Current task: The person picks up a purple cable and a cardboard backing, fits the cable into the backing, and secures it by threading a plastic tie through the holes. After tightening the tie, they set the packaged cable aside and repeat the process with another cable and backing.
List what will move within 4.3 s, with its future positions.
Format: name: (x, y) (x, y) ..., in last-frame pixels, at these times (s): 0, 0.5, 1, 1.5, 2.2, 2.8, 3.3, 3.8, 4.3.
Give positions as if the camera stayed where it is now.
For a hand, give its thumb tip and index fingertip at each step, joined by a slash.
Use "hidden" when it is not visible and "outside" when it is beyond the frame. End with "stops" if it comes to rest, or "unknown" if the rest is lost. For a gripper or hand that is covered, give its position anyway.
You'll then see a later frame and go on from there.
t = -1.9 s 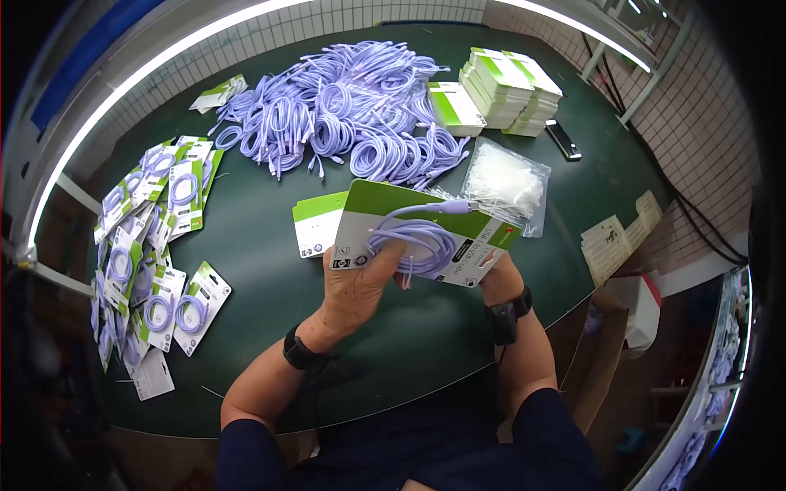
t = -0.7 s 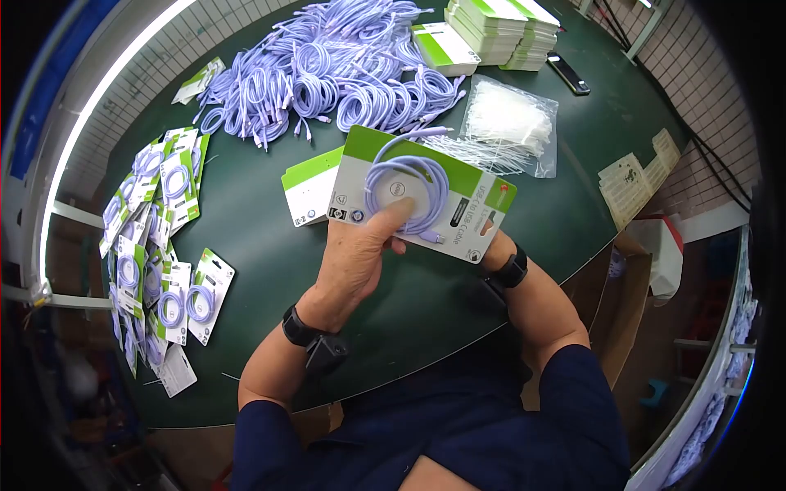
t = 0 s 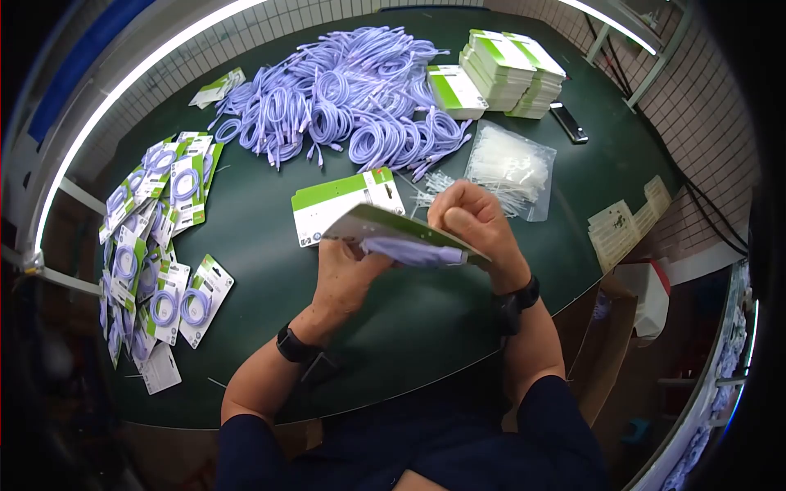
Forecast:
green and white backing card: (405, 236) (381, 242) (386, 266) (374, 266) (391, 259) (396, 262) (409, 278) stops
coiled purple cable: (411, 252) (373, 246) (371, 271) (372, 267) (378, 268) (381, 274) (394, 286) stops
white plastic zip tie: hidden hidden hidden hidden hidden (439, 220) (448, 237) (446, 241) (425, 201)
left hand: (395, 250)/(392, 237) (332, 255)/(300, 218) (354, 264)/(360, 234) (359, 274)/(360, 255) (359, 272)/(358, 266) (360, 275)/(360, 271) (374, 287)/(375, 283) stops
right hand: (437, 223)/(442, 222) (413, 238)/(413, 222) (387, 264)/(384, 242) (391, 263)/(384, 253) (423, 217)/(425, 207) (440, 222)/(450, 218) (434, 206)/(434, 202) (432, 204)/(427, 200) (416, 224)/(412, 223)

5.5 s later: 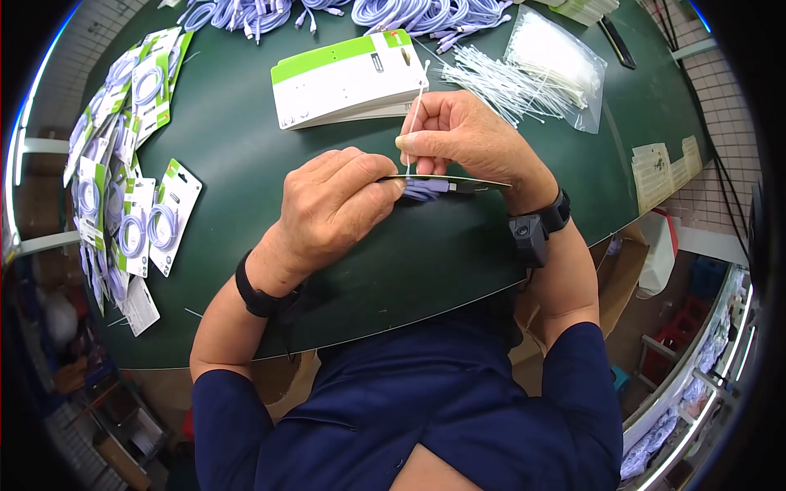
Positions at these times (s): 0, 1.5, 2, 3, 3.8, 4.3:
green and white backing card: (440, 184) (443, 182) (445, 182) (387, 194) (377, 190) (371, 167)
coiled purple cable: (424, 190) (420, 196) (431, 195) (388, 190) (373, 184) (369, 163)
white plastic zip tie: (415, 117) (404, 204) (395, 216) (383, 136) (375, 146) (360, 115)
left hand: (391, 191)/(390, 187) (379, 182)/(395, 186) (391, 188)/(402, 194) (369, 170)/(368, 157) (361, 162)/(362, 148) (345, 149)/(349, 133)
right hand: (399, 140)/(405, 144) (397, 161)/(398, 170) (397, 167)/(383, 159) (399, 165)/(382, 127) (402, 164)/(364, 117) (389, 149)/(396, 140)

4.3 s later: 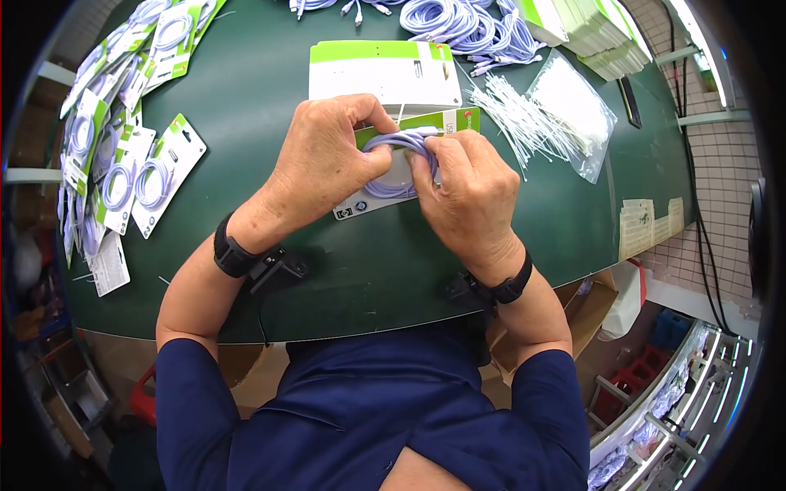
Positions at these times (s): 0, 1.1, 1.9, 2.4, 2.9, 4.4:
green and white backing card: (399, 169) (405, 192) (406, 206) (406, 199) (399, 200) (399, 198)
coiled purple cable: (398, 164) (408, 191) (410, 202) (411, 197) (406, 200) (404, 196)
white plastic zip tie: (400, 117) (420, 136) (430, 124) (438, 115) (440, 108) (425, 129)
left hand: (378, 145)/(385, 131) (392, 167)/(396, 153) (397, 180)/(399, 170) (395, 173)/(401, 156) (385, 176)/(393, 160) (387, 170)/(395, 155)

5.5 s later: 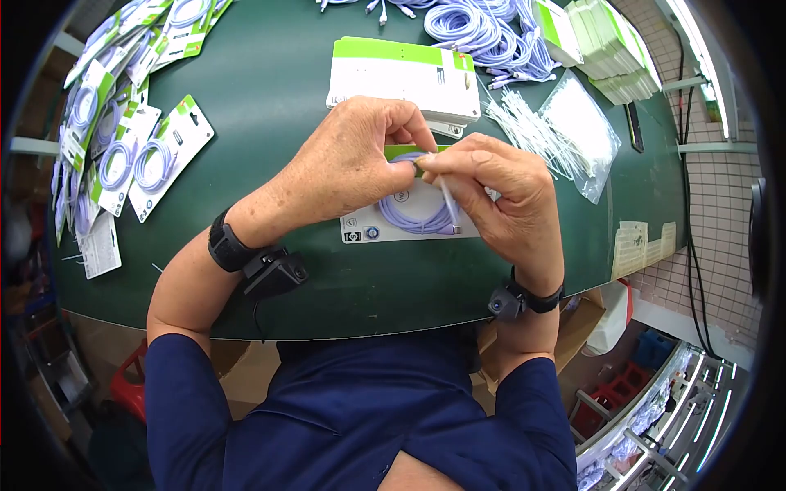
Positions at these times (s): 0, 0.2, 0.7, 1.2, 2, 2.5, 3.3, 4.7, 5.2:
green and white backing card: (415, 196) (416, 192) (419, 185) (415, 185) (413, 187) (453, 182) (467, 218) (424, 85) (445, 101)
coiled purple cable: (416, 196) (417, 191) (418, 184) (415, 184) (407, 186) (428, 183) (438, 217) (401, 109) (437, 119)
white plastic zip tie: (447, 199) (441, 208) (440, 172) (442, 165) (426, 159) (424, 151) (434, 182) hidden hidden
left hand: (407, 168)/(416, 156) (406, 161)/(423, 151) (398, 157)/(422, 144) (397, 157)/(423, 142) (400, 157)/(416, 145) (404, 154)/(430, 140) (416, 186)/(445, 168) (375, 93)/(381, 52) (415, 93)/(398, 20)
right hand: (435, 179)/(425, 158) (439, 189)/(422, 171) (442, 187)/(441, 182) (440, 182)/(447, 185) (430, 181)/(423, 174) (463, 163)/(455, 122) (448, 165)/(453, 151) (526, 107)/(536, 91) (445, 132)/(441, 97)

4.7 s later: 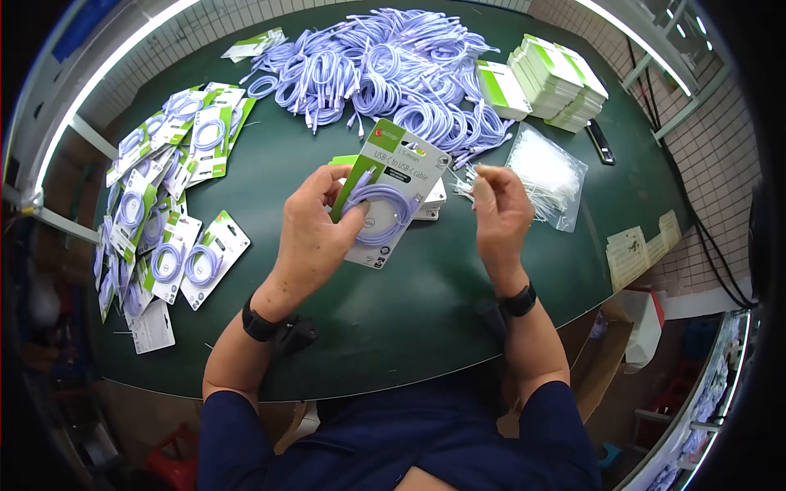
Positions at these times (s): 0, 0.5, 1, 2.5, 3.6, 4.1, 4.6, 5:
green and white backing card: (388, 193) (404, 201) (401, 212) (402, 217) (414, 225) (415, 217) (414, 219) (420, 219)
coiled purple cable: (377, 214) (401, 215) (403, 230) (408, 239) (421, 250) (421, 255) stops
left hand: (358, 206)/(356, 176) (382, 202)/(359, 155) (387, 212)/(403, 190) (397, 227)/(414, 203) (412, 239)/(424, 224) (409, 234)/(421, 228) (405, 234)/(416, 236) (407, 232)/(418, 234)
right hand: (465, 185)/(470, 168) (408, 222)/(405, 196) (407, 236)/(400, 206) (408, 240)/(401, 211) (450, 205)/(419, 212) (443, 222)/(419, 218) (442, 228)/(422, 225) (446, 228)/(440, 240)

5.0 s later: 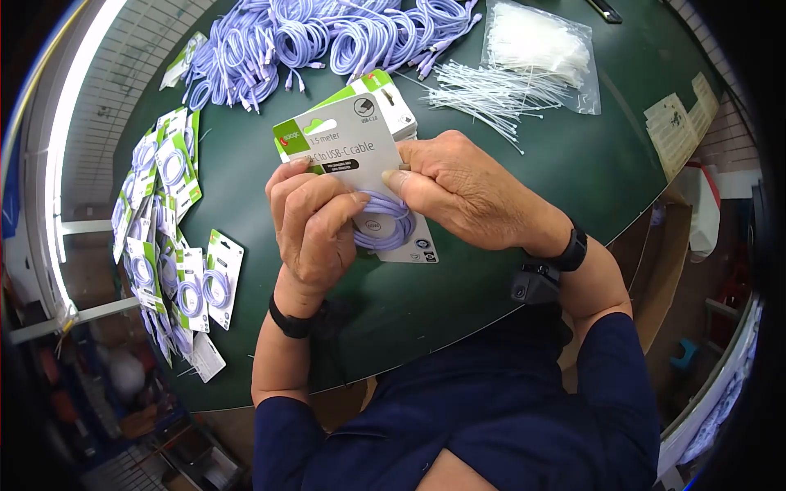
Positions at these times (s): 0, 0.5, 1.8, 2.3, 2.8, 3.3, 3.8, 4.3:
green and white backing card: (359, 176) (351, 177) (359, 160) (367, 124) (366, 192) (344, 183) (363, 187) (365, 180)
coiled purple cable: (382, 221) (374, 212) (363, 196) (364, 157) (375, 208) (356, 186) (361, 188) (363, 180)
left hand: (355, 195)/(360, 197) (348, 188)/(351, 176) (340, 180)/(337, 159) (344, 179)/(328, 145) (352, 214)/(337, 171) (336, 187)/(259, 132) (344, 178)/(308, 148) (338, 173)/(343, 155)
right hand: (392, 176)/(400, 189) (376, 177)/(360, 172) (373, 173)/(364, 145) (390, 144)/(383, 113) (381, 219)/(329, 167) (382, 173)/(376, 141) (379, 183)/(380, 157) (381, 172)/(381, 150)

